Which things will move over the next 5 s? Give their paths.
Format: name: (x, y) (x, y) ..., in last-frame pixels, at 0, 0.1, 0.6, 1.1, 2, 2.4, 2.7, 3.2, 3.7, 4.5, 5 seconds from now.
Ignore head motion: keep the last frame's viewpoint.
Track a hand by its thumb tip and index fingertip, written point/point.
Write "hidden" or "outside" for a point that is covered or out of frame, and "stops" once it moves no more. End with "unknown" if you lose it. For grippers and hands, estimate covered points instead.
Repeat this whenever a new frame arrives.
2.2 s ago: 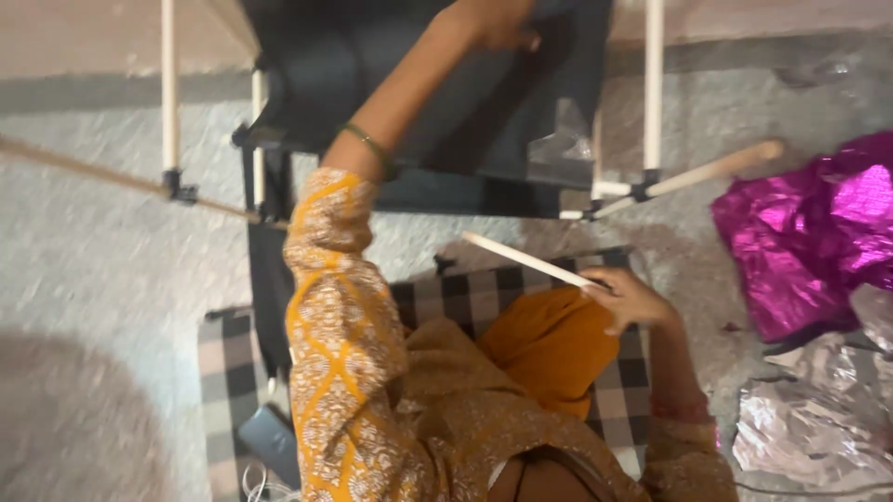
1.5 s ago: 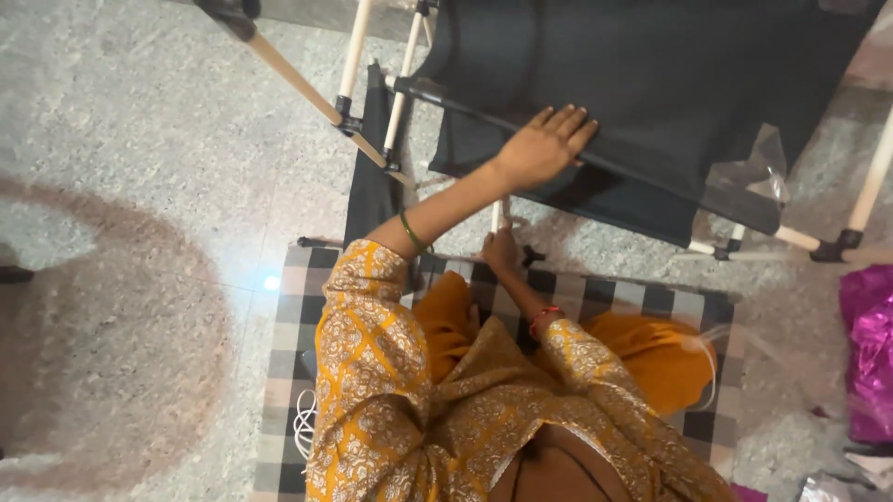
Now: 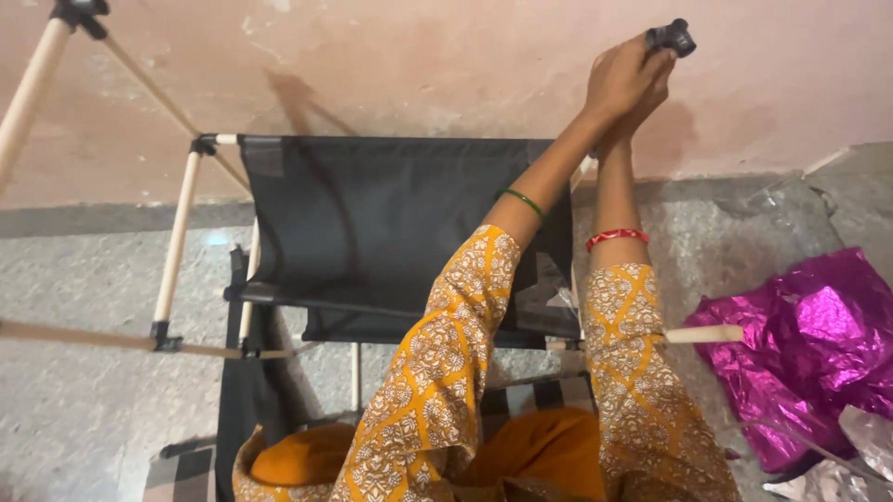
black plastic corner connector: (671, 38) (676, 29) (632, 143) (447, 377) (401, 386) stops
black plastic corner connector: (80, 11) (80, 11) hidden hidden hidden hidden hidden hidden hidden (207, 247) hidden
cream plastic rod: (28, 98) (28, 98) (28, 98) (28, 98) (28, 98) (28, 98) (28, 98) (28, 98) outside outside outside
left hand: (675, 49)/(666, 45) (677, 45)/(675, 30) (616, 152)/(630, 113) (441, 379)/(449, 368) (301, 188)/(287, 172) unknown
right hand: (630, 57)/(639, 42) (627, 63)/(636, 48) (620, 80)/(628, 63) (572, 259)/(572, 239) (470, 285)/(464, 267) (240, 156)/(224, 137) (71, 62)/(88, 59) unknown

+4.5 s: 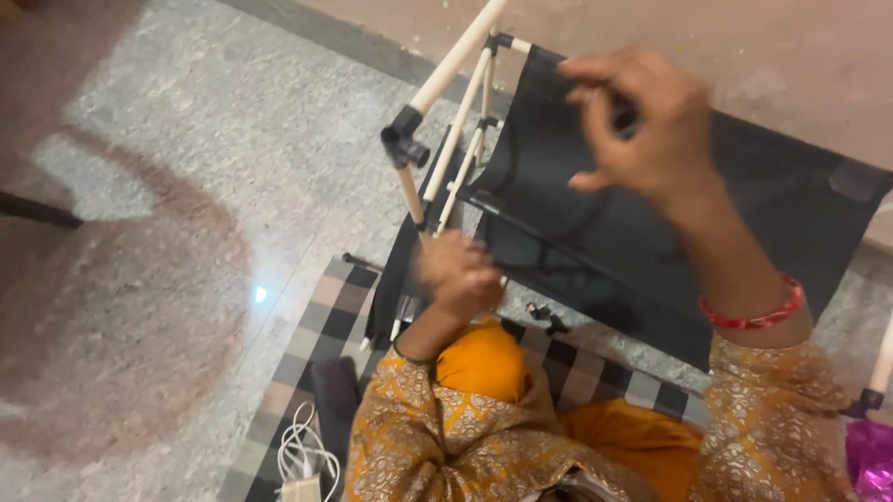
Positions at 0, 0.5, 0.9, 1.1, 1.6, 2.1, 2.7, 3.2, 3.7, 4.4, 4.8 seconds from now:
black plastic corner connector: (624, 114) hidden hidden hidden (629, 362) (609, 365) (591, 367) (564, 357) hidden hidden hidden
cream plastic rod: (458, 53) (443, 61) (581, 67) (627, 70) (640, 344) (642, 387) (649, 382) stops
black plastic corner connector: (403, 141) (400, 132) (381, 144) (399, 129) (404, 104) (434, 120) (519, 239) (555, 343) hidden hidden hidden
cream plastic rod: (412, 195) (412, 195) (412, 195) (412, 195) (412, 195) (412, 195) (412, 195) (412, 195) (412, 195) (410, 177) (433, 182)
black plastic corner connector: (497, 199) (497, 199) (497, 199) (497, 199) (497, 199) (497, 199) (497, 199) (497, 199) (497, 199) (468, 204) hidden
left hand: (494, 231)/(464, 217) (410, 136)/(399, 103) (389, 144)/(378, 124) (384, 145)/(384, 128) (383, 123)/(349, 100) (384, 146)/(390, 125) (456, 217)/(455, 219) (539, 351)/(537, 340) (471, 275)/(439, 262) (427, 215)/(433, 202) (467, 224)/(452, 201)
right hand: (590, 96)/(568, 68) (456, 47)/(447, 36) unknown

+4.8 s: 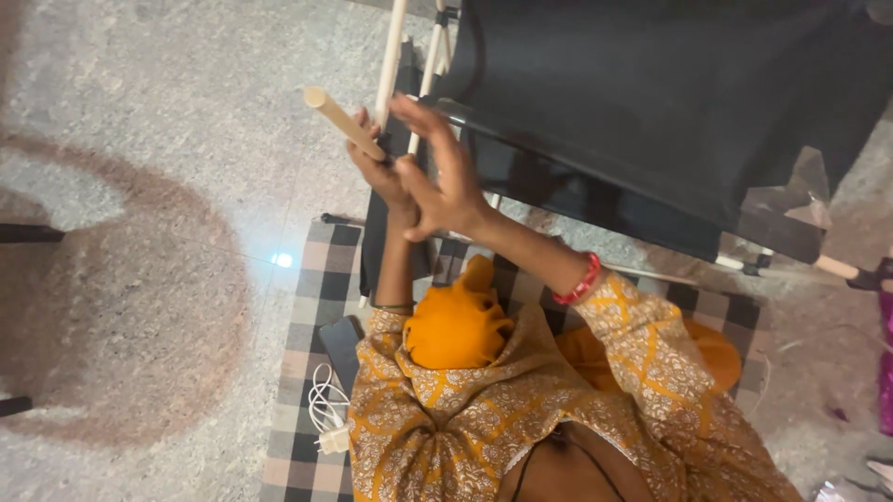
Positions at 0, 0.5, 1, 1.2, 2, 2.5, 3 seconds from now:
cream plastic rod: (345, 123) (336, 109) (365, 87) (359, 98) (353, 88) (488, 113) (521, 237)
left hand: (408, 157)/(386, 131) (405, 150)/(390, 131) (412, 137)/(395, 123) (408, 142)/(391, 120) (410, 140)/(381, 113) (415, 151)/(370, 120) (408, 162)/(404, 139)
right hand: (410, 172)/(410, 122) (319, 144)/(347, 144) (334, 98)/(359, 136) (337, 104)/(364, 144) (318, 110)/(364, 133) (503, 169)/(480, 139) (505, 230)/(510, 211)

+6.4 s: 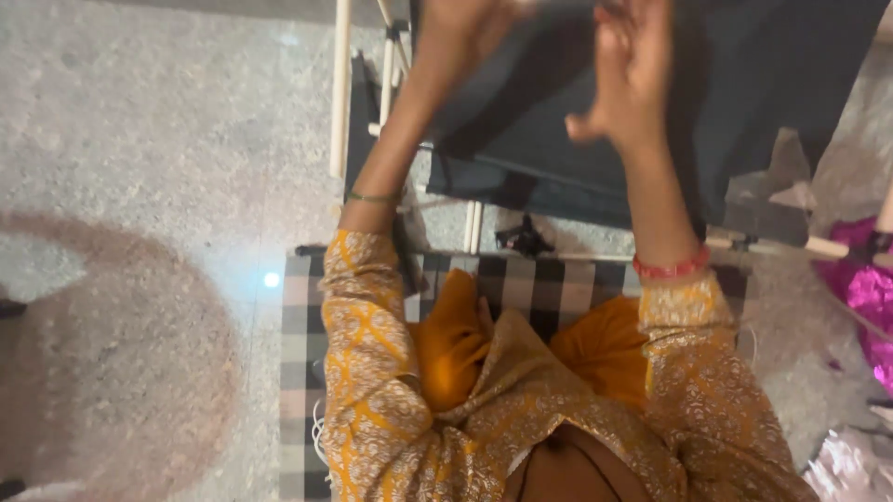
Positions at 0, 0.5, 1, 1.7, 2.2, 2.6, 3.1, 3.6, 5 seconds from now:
cream plastic rod: hidden (518, 284) (487, 230) (505, 219) stops
left hand: (504, 8)/(496, 3) (492, 181)/(516, 140) (487, 163)/(509, 138) (575, 184)/(607, 158) (872, 230)/outside outside outside outside outside
right hand: (578, 40)/outside (517, 326)/(515, 312) (470, 272)/(480, 240) (572, 293)/(616, 280) (785, 193)/(820, 192) (797, 201)/(809, 191) (782, 191)/(800, 185) (780, 187)/(803, 183) (794, 207)/(809, 206)

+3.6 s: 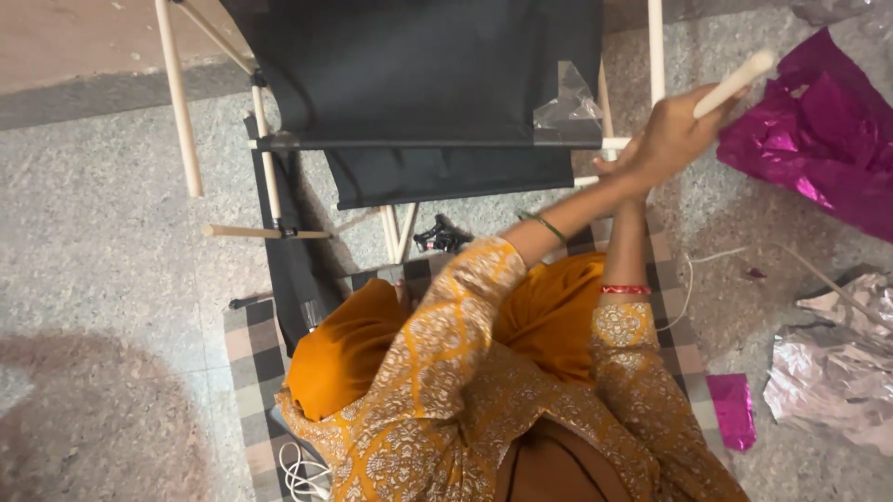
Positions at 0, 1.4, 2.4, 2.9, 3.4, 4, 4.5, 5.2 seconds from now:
cream plastic rod: (719, 95) (686, 86) (385, 237) (383, 237) (365, 240) hidden hidden hidden
left hand: (724, 107)/(735, 102) (695, 117)/(693, 72) (408, 257)/(390, 228) (404, 252)/(399, 245) (397, 258)/(351, 236) (383, 238)/(344, 221) (517, 168)/(521, 135) outside
right hand: (640, 135)/(659, 126) (645, 150)/(662, 145) (645, 151)/(692, 150) unknown

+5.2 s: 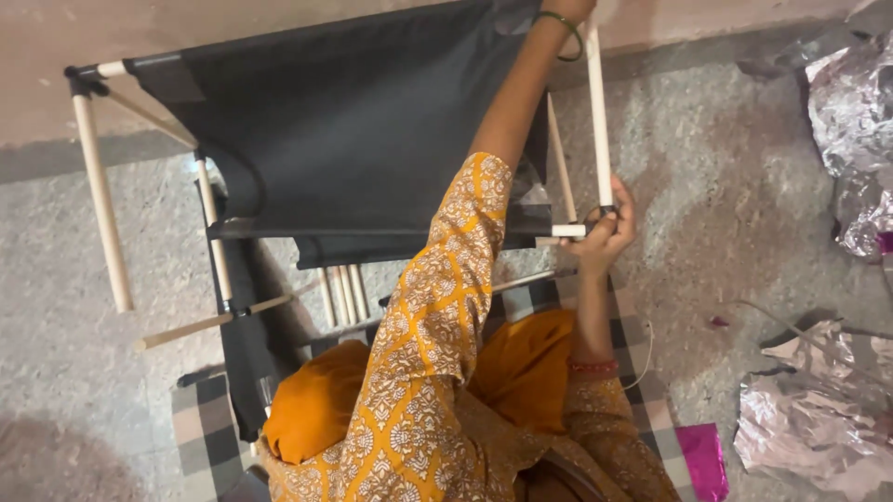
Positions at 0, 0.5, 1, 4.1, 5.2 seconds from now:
cream plastic rod: hidden hidden (601, 116) (371, 303) (371, 303)
cream plastic rod: (102, 202) (102, 202) (102, 202) (108, 248) hidden
left hand: (603, 26)/(589, 23) (604, 30)/(594, 23) (569, 179)/(580, 144) (170, 143)/(156, 148) (150, 147)/(156, 154)
right hand: (610, 215)/(611, 183) (580, 226)/(615, 194) (622, 223)/(624, 194) (638, 200)/(634, 172) (642, 199)/(636, 172)

